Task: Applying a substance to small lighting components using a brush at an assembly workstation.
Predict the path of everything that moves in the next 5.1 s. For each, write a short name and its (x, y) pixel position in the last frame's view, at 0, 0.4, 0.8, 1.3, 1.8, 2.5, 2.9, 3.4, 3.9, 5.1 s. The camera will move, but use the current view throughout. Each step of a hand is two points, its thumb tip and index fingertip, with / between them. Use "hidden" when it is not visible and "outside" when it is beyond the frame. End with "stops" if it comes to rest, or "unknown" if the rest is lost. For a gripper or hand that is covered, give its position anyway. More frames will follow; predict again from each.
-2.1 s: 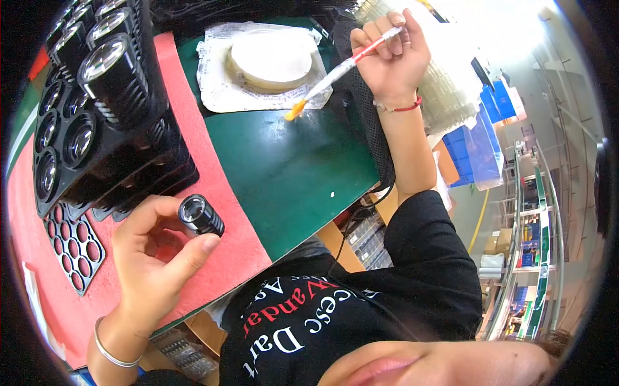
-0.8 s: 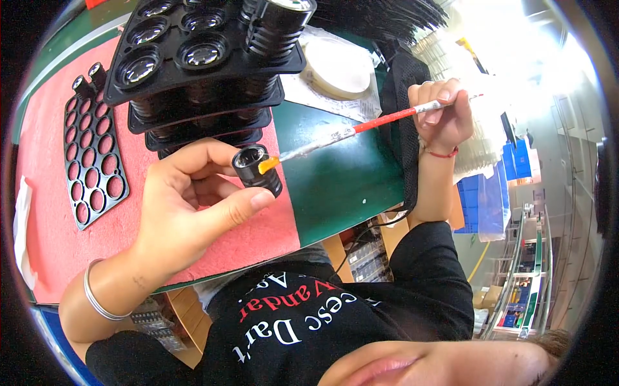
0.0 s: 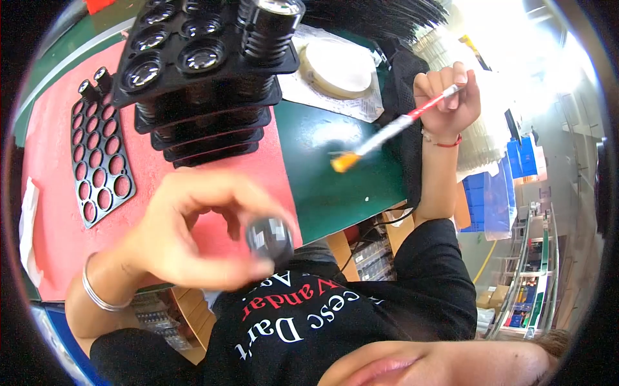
red and white paintbrush: (404, 121) (433, 118) (427, 118) (413, 113) (410, 105) (381, 126) (363, 132) (360, 129) (372, 116) (376, 119)
black cylindrical lens housing: (270, 240) (49, 92) (74, 103) (75, 102) (77, 102) (83, 102) (83, 102) (83, 102) (83, 102) hidden
black cylindrical lens housing: (271, 29) (271, 29) (271, 29) (271, 29) (271, 29) (259, 186) (265, 177) (260, 172) (265, 186) (103, 88)
left hand: (259, 267)/(275, 228) (50, 106)/(56, 88) (70, 112)/(74, 101) (71, 106)/(71, 87) (224, 57)/(196, 21) (262, 204)/(258, 181) (268, 193)/(249, 182) (261, 189)/(255, 162) (264, 212)/(269, 177) (105, 94)/(94, 99)
right hand: (474, 72)/(464, 85) (468, 63)/(467, 80) (463, 62)/(463, 81) (460, 61)/(457, 78) (465, 68)/(457, 66) (463, 80)/(450, 88) (456, 93)/(437, 98) (453, 96)/(435, 99) (457, 84)/(439, 87) (455, 81)/(438, 85)

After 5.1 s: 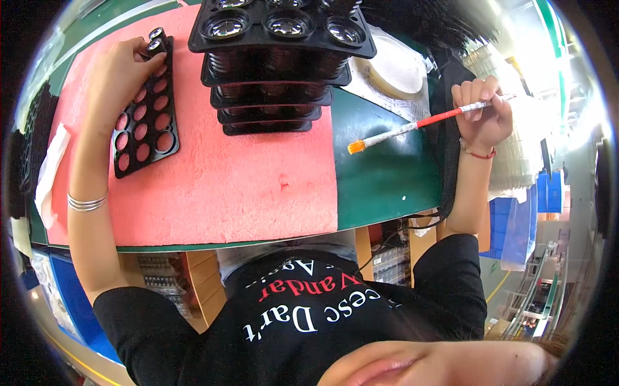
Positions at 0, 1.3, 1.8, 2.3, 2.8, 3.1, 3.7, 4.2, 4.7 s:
red and white paintbrush: (426, 122) (485, 79) (461, 65) (469, 72) (481, 83) (483, 86) (478, 88) (448, 76) (421, 118)
black cylindrical lens housing: hidden hidden (315, 222) (316, 206) (308, 176) (312, 172) (312, 165) (320, 144) (325, 135)
right hand: (502, 98)/(487, 99) (505, 71)/(485, 76) (475, 60)/(459, 62) (495, 68)/(473, 69) (500, 71)/(482, 76) (504, 74)/(484, 80) (500, 77)/(478, 84) (517, 78)/(505, 87) (519, 101)/(495, 107)

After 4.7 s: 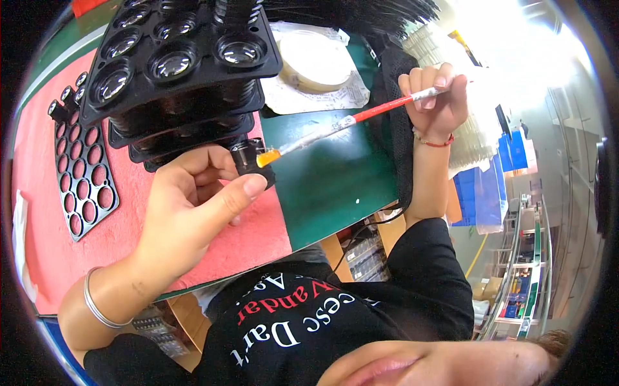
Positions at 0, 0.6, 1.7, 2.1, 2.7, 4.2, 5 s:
red and white paintbrush: (360, 117) (359, 108) (355, 113) (361, 111) (373, 91) (373, 95) (363, 75)
black cylindrical lens housing: (252, 163) (256, 167) (256, 166) (259, 169) (219, 324) (65, 113) hidden
left hand: (261, 183)/(236, 186) (255, 186)/(253, 168) (256, 184)/(252, 170) (255, 189)/(263, 162) (188, 319)/(198, 295) (69, 118)/(56, 128) (219, 11)/outside
right hand: (469, 79)/(442, 90) (457, 75)/(431, 85) (447, 89)/(433, 87) (449, 87)/(434, 86) (447, 64)/(437, 68) (442, 63)/(431, 66) (442, 55)/(429, 55)

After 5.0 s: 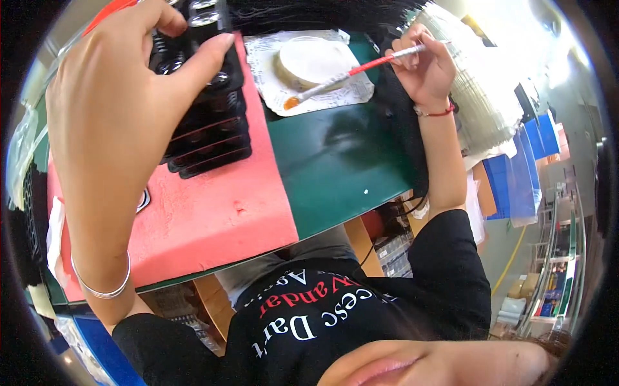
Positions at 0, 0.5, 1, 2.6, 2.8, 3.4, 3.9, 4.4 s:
red and white paintbrush: (358, 69) (417, 54) (407, 59) (358, 96) (359, 89) (371, 91) (374, 90) (377, 72)
black cylindrical lens housing: (205, 23) (306, 202) (277, 199) (264, 160) (267, 165) (174, 254) (84, 146) (88, 142)
left hand: (199, 46)/(161, 32) (267, 199)/(284, 187) (259, 206)/(270, 187) (267, 180)/(264, 154) (269, 184)/(266, 156) (165, 256)/(179, 233) (83, 157)/(82, 145) (91, 148)/(83, 149)
right hand: (431, 36)/(417, 39) (452, 40)/(427, 47) (429, 37)/(412, 51) (439, 45)/(417, 64) (439, 39)/(419, 58) (435, 36)/(419, 50) (429, 33)/(417, 50) (426, 31)/(417, 43)

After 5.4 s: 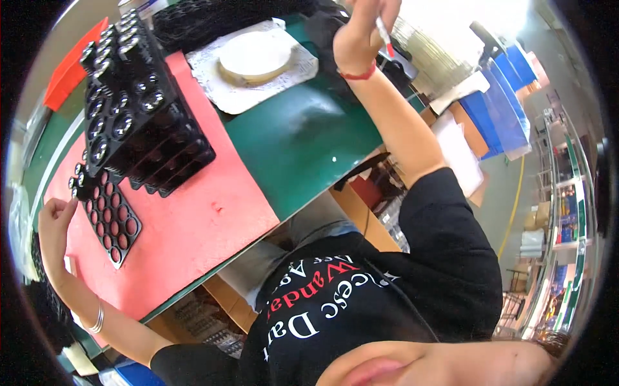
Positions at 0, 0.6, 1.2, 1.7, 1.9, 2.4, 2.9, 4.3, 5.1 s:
red and white paintbrush: (381, 27) (298, 19) (316, 10) (342, 34) (337, 34) (337, 30) (308, 97) (308, 111) (295, 110)
black cylindrical lens housing: (108, 72) (101, 88) (240, 239) (228, 213) (224, 207) (224, 204) (228, 185) (228, 182) (224, 181)
left hand: (69, 200)/(65, 213) (104, 88)/(83, 92) (228, 229)/(228, 198) (224, 214)/(214, 189) (224, 210)/(210, 184) (223, 208)/(209, 181) (215, 195)/(206, 176) (219, 195)/(207, 179) (213, 190)/(206, 172)
right hand: outside (298, 29)/(294, 22) (333, 5)/(327, 8) (355, 23)/(344, 32) (351, 22)/(341, 32) (374, 5)/(353, 21) (376, 11)/(354, 31) (371, 29)/(348, 39) (357, 45)/(342, 51)

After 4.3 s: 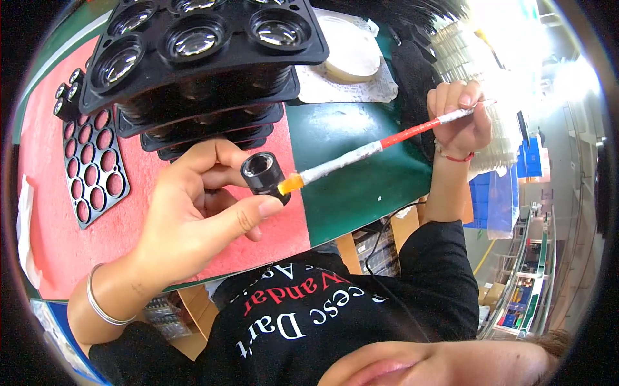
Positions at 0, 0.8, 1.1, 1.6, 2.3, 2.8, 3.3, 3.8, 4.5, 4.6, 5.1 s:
red and white paintbrush: (387, 142) (376, 135) (378, 130) (381, 122) (397, 107) (398, 107) (397, 107) (394, 99) (448, 51) (454, 67) (456, 78)
black cylindrical lens housing: (266, 179) (265, 177) (266, 174) (266, 173) (103, 179) (92, 98) (91, 95) (91, 99) hidden hidden hidden
black cylindrical lens housing: hidden hidden hidden hidden hidden hidden hidden hidden hidden (217, 55) (278, 186)
left hand: (272, 203)/(254, 171) (266, 195)/(255, 161) (265, 189)/(260, 154) (260, 191)/(264, 154) (95, 187)/(101, 143) (93, 105)/(87, 96) (96, 101)/(85, 103) unknown
right hand: (487, 108)/(465, 103) (471, 115)/(454, 110) (470, 110)/(454, 106) (475, 103)/(458, 101) (482, 91)/(467, 90) (481, 89)/(468, 89) (480, 89)/(466, 89) (481, 84)/(468, 81) (505, 77)/(484, 73) (503, 79)/(476, 77) (487, 73)/(459, 75)

